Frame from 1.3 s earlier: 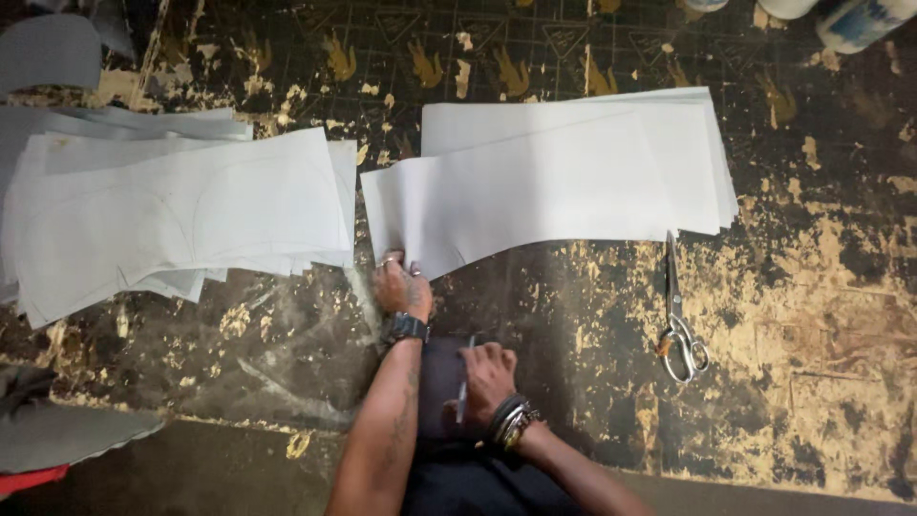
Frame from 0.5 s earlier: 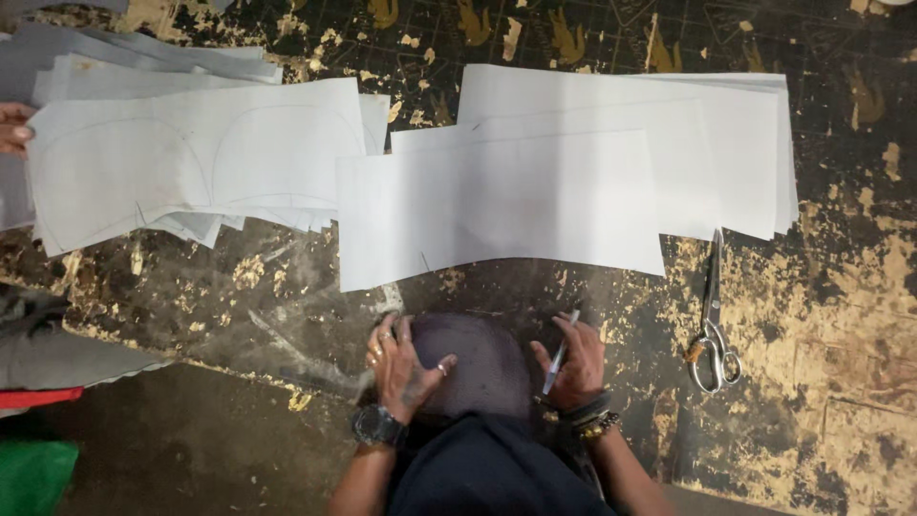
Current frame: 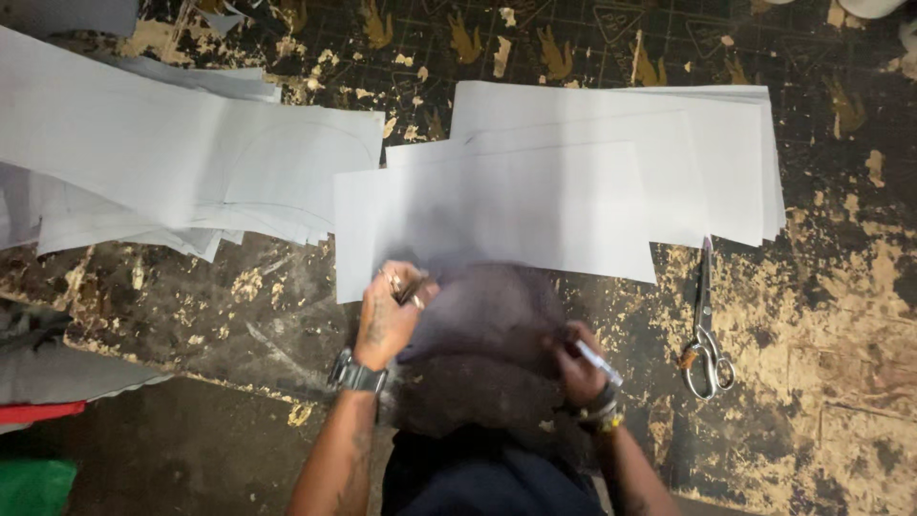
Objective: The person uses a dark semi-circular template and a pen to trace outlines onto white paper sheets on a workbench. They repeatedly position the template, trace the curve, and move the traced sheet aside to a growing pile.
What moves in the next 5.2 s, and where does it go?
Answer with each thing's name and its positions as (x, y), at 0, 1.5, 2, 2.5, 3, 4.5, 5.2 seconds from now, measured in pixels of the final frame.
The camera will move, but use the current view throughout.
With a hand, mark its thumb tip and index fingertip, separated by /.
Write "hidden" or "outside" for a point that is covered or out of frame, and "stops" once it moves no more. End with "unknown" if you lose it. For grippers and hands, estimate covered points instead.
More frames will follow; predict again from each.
dark purple semi-circular template: (484, 318) (495, 297) (534, 293) (546, 294) (546, 293) stops
white pen: (593, 358) (643, 360) (637, 375) (637, 375) (639, 376) (660, 370) (488, 284)
white paper sheet with curved edge: (494, 212) (461, 271) stops
left hand: (431, 291)/(413, 274) (326, 279)/(305, 269) (564, 349)/(548, 300) (579, 347)/(559, 299) (580, 348)/(560, 300) (580, 350)/(562, 301) (566, 356)/(558, 328)
right hand: (547, 339)/(557, 326) (618, 341)/(646, 328) (615, 354)/(630, 336) (612, 371)/(624, 350) (611, 371)/(623, 349) (634, 347)/(638, 330) (469, 298)/(472, 298)

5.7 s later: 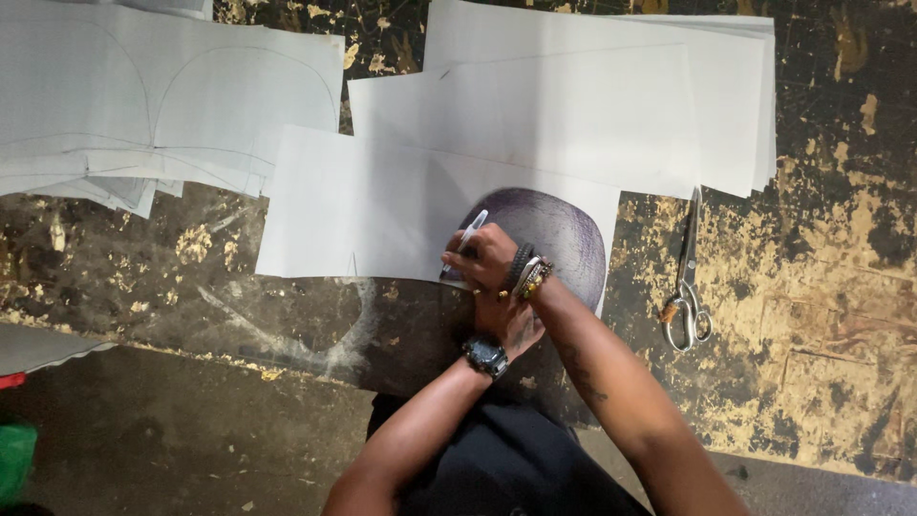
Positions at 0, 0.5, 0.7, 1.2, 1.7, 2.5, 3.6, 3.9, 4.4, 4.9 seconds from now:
dark purple semi-circular template: (527, 242) (524, 252) (528, 253) (534, 251) (539, 248) (542, 249) (379, 234) (433, 251) stops
white pen: (466, 241) (566, 183) (613, 212) (603, 394) (515, 298) (651, 335) (645, 330) (723, 351) (664, 332) (664, 326)
white paper sheet with curved edge: (438, 216) (438, 216) (438, 216) (438, 216) (438, 216) (438, 216) (480, 244) (518, 261) stops
left hand: (548, 309)/(538, 278) (560, 310)/(546, 260) (562, 310)/(546, 261) (561, 301)/(550, 257) (544, 236)/(553, 227) (550, 240)/(547, 237) (410, 264)/(366, 234) (468, 294)/(425, 255) (473, 296)/(437, 251) (472, 299)/(438, 251)
right hand: (444, 255)/(449, 254) (536, 183)/(542, 184) (588, 207)/(596, 210) (577, 385)/(578, 383) (489, 298)/(486, 282) (620, 335)/(615, 331) (626, 308)/(654, 295) (682, 325)/(721, 318) (637, 314)/(660, 302) (636, 316)/(656, 302)

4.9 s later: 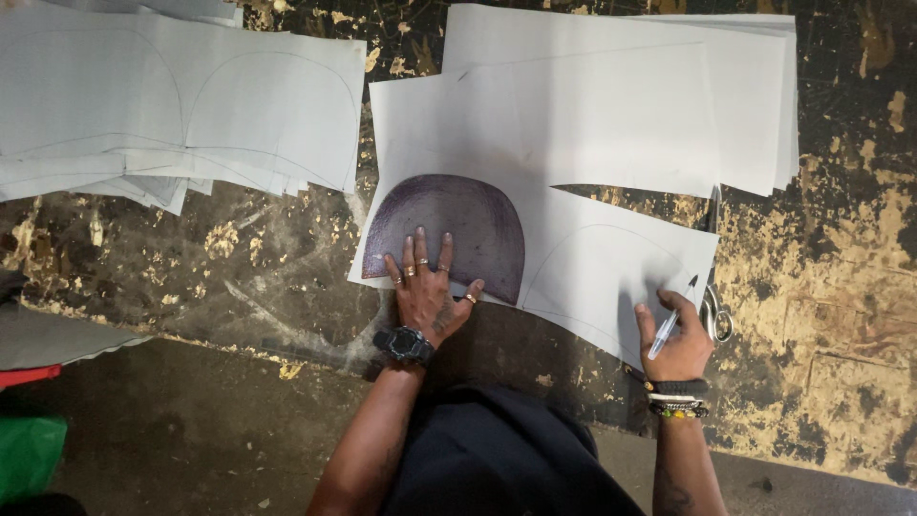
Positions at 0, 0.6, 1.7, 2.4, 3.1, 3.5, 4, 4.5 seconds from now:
white pen: (672, 318) (612, 293) (541, 224) (405, 186) (450, 220) (471, 288) (415, 288) (552, 287)
left hand: (478, 283)/(445, 233) (477, 284)/(443, 235) (479, 285)/(444, 236) (481, 288)/(446, 239) (467, 285)/(449, 250) (446, 227)/(456, 222) (451, 215)/(443, 239) (455, 222)/(442, 237)
right hand: (643, 306)/(665, 293) (600, 287)/(581, 292) (518, 241)/(527, 249) (403, 191)/(406, 182) (432, 249)/(424, 235) (446, 298)/(440, 295) (398, 290)/(392, 285) (527, 294)/(521, 293)

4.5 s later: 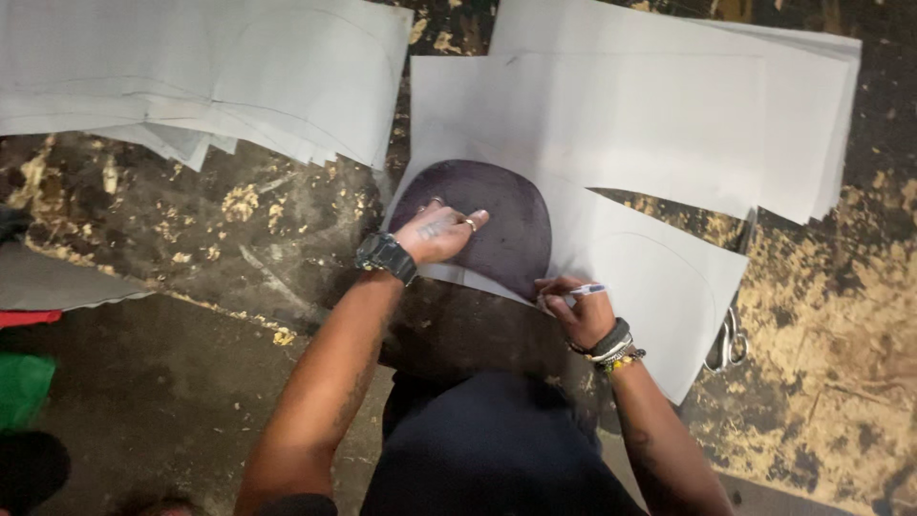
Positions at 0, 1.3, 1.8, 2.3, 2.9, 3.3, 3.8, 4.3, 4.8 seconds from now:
dark purple semi-circular template: (473, 224) (567, 331) (567, 329) (568, 329) (564, 327) (564, 327) (564, 327) (564, 327) (564, 308)
white pen: (576, 291) (592, 303) (719, 335) (624, 340) (613, 318) (648, 310) (662, 207) (643, 253) (628, 314)
white paper sheet with curved edge: (562, 247) (565, 238) (289, 80) (263, 44) (275, 44) stops
white paper sheet with curved edge: (587, 120) (587, 120) (587, 120) (587, 120) (596, 112) (633, 121) (488, 210) (495, 204) (496, 201)
left hand: (483, 216)/(467, 229) (436, 201)/(399, 191) (141, 30)/(58, 3) (386, 117)/(350, 84) (455, 158)/(401, 145) (480, 171)/(452, 143) (365, 263)/(336, 237) (478, 267)/(453, 247) (541, 320)/(521, 284)
right hand: (550, 296)/(544, 294) (568, 304)/(593, 271) (695, 317)/(718, 309) (595, 336)/(631, 305) (566, 333)/(620, 305) (612, 301)/(655, 286) (631, 201)/(684, 186) (624, 242)/(645, 228) (603, 303)/(630, 287)

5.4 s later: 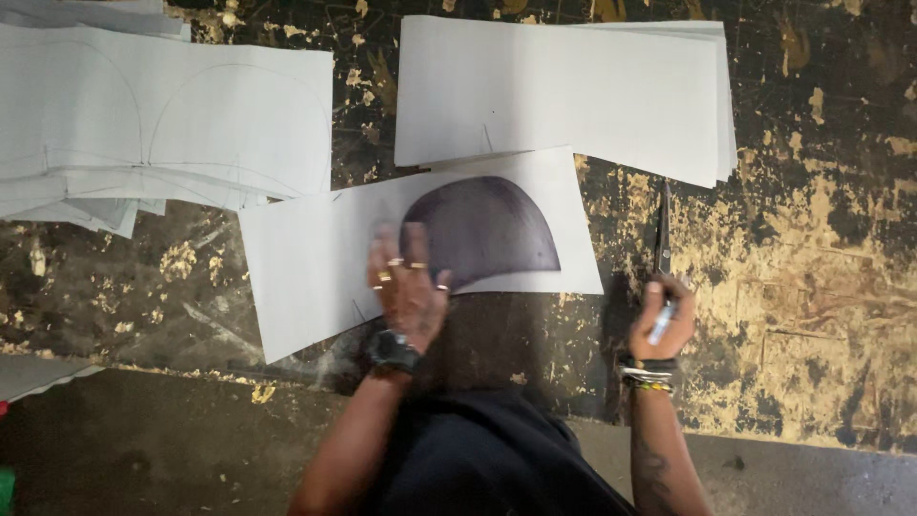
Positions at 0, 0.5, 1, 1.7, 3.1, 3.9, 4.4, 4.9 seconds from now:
dark purple semi-circular template: (480, 232) (515, 233) (501, 230) (498, 228) (499, 229) (494, 224) (494, 225) (495, 233)
white pen: (663, 318) (642, 318) (641, 319) (644, 325) (639, 323) (458, 244) (432, 246) (537, 167)
left hand: (452, 277)/(419, 231) (526, 281)/(512, 246) (522, 277)/(503, 240) (535, 283)/(520, 242) (535, 281)/(522, 243) (530, 280)/(516, 253) (535, 287)/(521, 257) (534, 287)/(523, 249)
right hand: (659, 284)/(663, 279) (630, 288)/(640, 284) (631, 289)/(638, 285) (633, 293)/(640, 289) (628, 292)/(635, 287) (432, 260)/(430, 255) (426, 261)/(425, 261) (514, 169)/(512, 173)

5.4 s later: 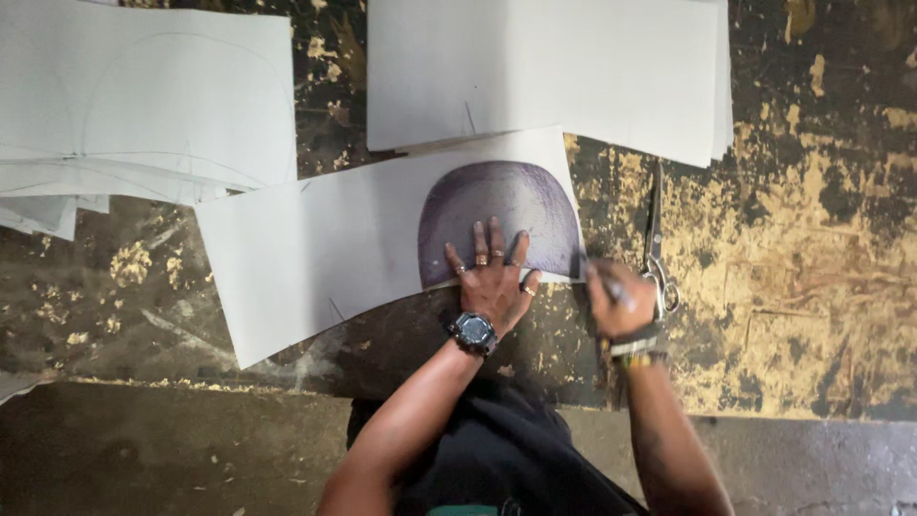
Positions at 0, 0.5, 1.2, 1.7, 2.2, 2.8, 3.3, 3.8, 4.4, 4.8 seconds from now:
dark purple semi-circular template: (499, 218) (498, 221) (506, 221) (510, 221) (507, 220) (510, 217) (509, 216) (445, 225) (336, 257) (330, 261)
white pen: (610, 284) (512, 244) (478, 183) (620, 202) (601, 333) (495, 279) (580, 263) (669, 293) (623, 277) (613, 280)
white paper sheet with curved edge: (394, 226) (394, 226) (394, 226) (394, 226) (394, 226) (394, 226) (394, 226) (394, 226) (422, 226) (419, 229)
left hand: (536, 275)/(523, 235) (536, 281)/(523, 241) (544, 278)/(529, 235) (546, 277)/(534, 235) (539, 269)/(526, 232) (526, 235)/(533, 221) (529, 228)/(529, 226) (485, 274)/(459, 234) (392, 284)/(344, 256) (389, 286)/(343, 260)
right hand: (594, 268)/(594, 266) (486, 245)/(488, 232) (459, 187)/(459, 184) (609, 194)/(608, 193) (579, 333)/(573, 329) (468, 291)/(466, 277) (559, 268)/(555, 261) (651, 285)/(652, 279) (606, 271)/(604, 263) (595, 274)/(594, 267)

